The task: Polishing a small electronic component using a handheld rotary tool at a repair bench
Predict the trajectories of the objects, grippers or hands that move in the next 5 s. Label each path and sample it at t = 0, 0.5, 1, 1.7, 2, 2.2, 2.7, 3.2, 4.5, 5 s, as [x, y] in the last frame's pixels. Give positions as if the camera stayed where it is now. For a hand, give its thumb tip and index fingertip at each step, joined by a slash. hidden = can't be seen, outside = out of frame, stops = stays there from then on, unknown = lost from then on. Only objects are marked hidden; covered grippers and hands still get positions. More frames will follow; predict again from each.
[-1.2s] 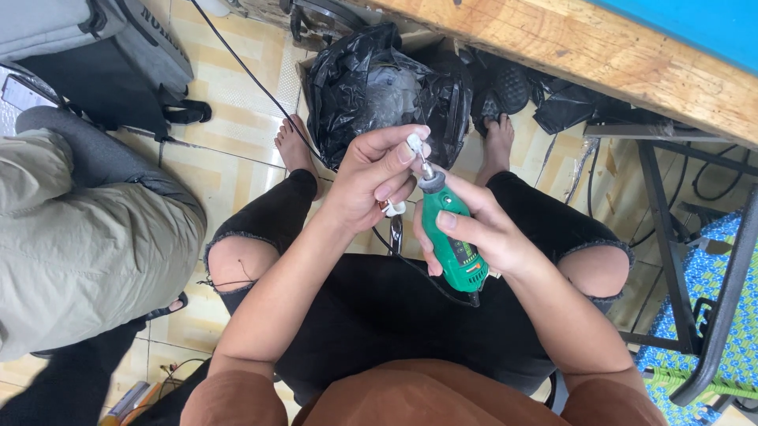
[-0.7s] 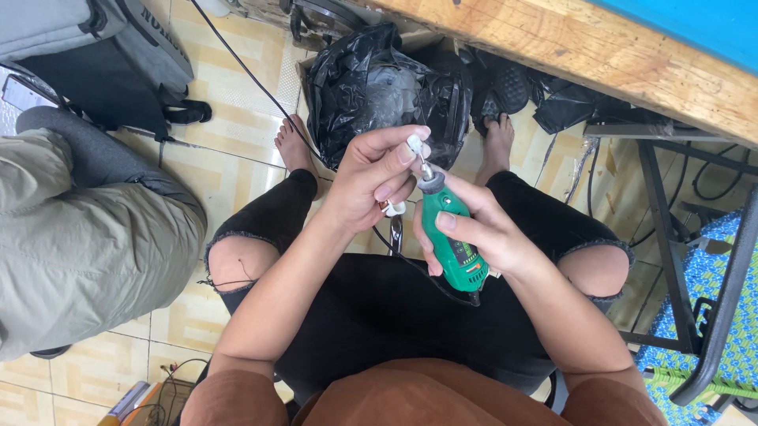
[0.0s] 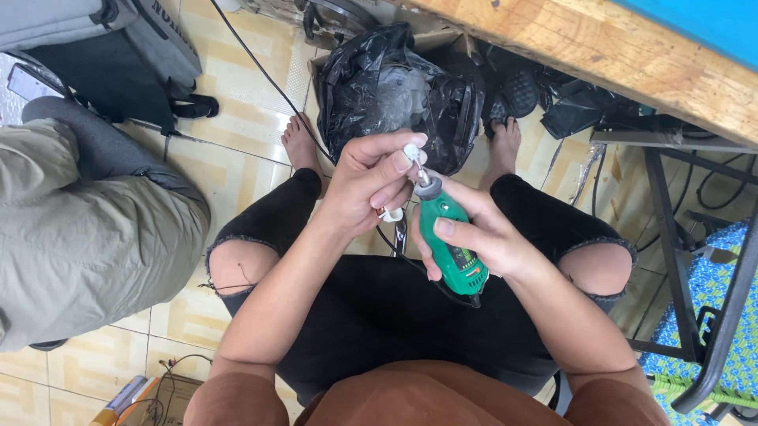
green handheld rotary tool: [452, 241] [457, 243] [460, 244] [463, 245] [467, 246] stops
small white wired electronic component: [413, 154] [421, 156] [424, 156] [429, 156] [432, 157] [433, 158] [434, 157] stops
left hand: [408, 162]/[419, 137] [416, 161]/[427, 135] [420, 162]/[431, 134] [423, 163]/[437, 136] [426, 164]/[440, 138] [428, 164]/[442, 138] [429, 163]/[443, 137] [429, 164]/[444, 137] stops
right hand: [436, 231]/[399, 169] [443, 231]/[403, 172] [445, 230]/[405, 173] [450, 231]/[409, 176] [454, 232]/[411, 179] [454, 231]/[413, 178] stops

